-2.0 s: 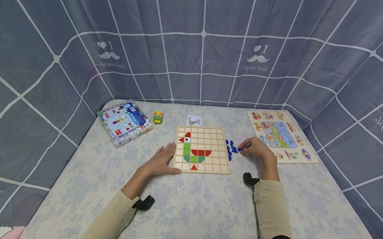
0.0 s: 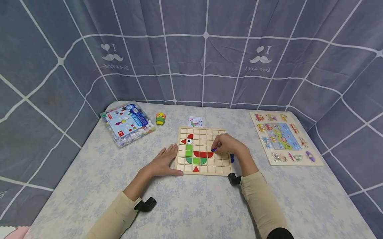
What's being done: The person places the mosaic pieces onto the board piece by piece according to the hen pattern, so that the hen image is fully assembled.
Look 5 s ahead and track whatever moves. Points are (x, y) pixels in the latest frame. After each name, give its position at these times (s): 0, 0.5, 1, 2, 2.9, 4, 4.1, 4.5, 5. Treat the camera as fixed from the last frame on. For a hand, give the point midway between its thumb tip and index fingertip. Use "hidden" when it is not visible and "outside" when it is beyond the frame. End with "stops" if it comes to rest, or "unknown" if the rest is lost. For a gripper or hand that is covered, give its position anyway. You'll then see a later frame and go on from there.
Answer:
right hand: (212, 151) (209, 150) (209, 151) (209, 150) (224, 149) (236, 153) (235, 153) (237, 155) (239, 156)

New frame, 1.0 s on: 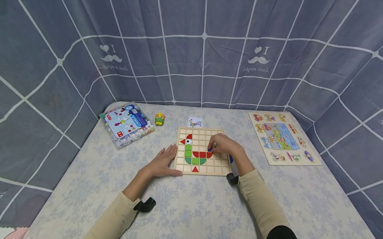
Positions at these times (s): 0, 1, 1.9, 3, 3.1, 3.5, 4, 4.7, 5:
right hand: (208, 151) (208, 150) (223, 149) (235, 153) stops

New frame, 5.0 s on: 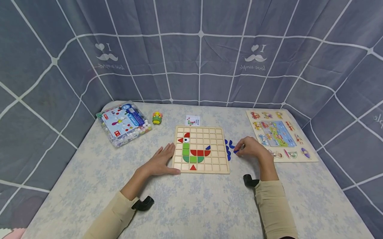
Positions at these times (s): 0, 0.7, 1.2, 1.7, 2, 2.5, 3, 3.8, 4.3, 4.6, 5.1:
blue semicircle mosaic piece: (236, 151) (219, 143) (214, 142) stops
right hand: (234, 153) (217, 146) (212, 144) (211, 144) (211, 144) (212, 144) (213, 144) (228, 147) (230, 149) stops

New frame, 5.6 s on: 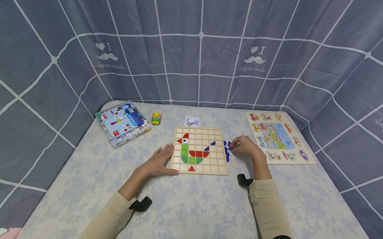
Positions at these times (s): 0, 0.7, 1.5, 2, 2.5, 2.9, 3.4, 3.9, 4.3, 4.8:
blue semicircle mosaic piece: (231, 149) (226, 146) (214, 149) stops
right hand: (229, 150) (225, 148) (212, 151) (211, 151) (211, 151) (214, 149) (224, 144) (228, 145) (232, 150) (233, 150)

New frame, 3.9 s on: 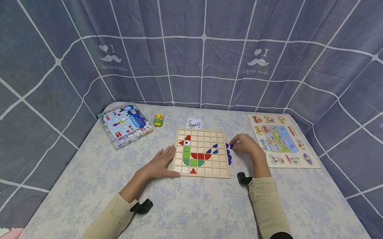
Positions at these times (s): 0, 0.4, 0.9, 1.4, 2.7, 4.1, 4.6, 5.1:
blue semicircle mosaic piece: (232, 146) (235, 150) (236, 151) (237, 151) (217, 157) stops
right hand: (230, 147) (234, 152) (235, 152) (235, 153) (214, 160) stops

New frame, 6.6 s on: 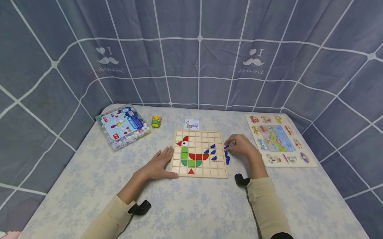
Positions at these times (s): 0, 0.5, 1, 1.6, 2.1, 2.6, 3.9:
blue semicircle mosaic piece: (226, 147) (227, 147) (227, 148) (224, 145) (218, 146) stops
right hand: (224, 148) (226, 148) (227, 148) (222, 146) (217, 147) (216, 147) (223, 149)

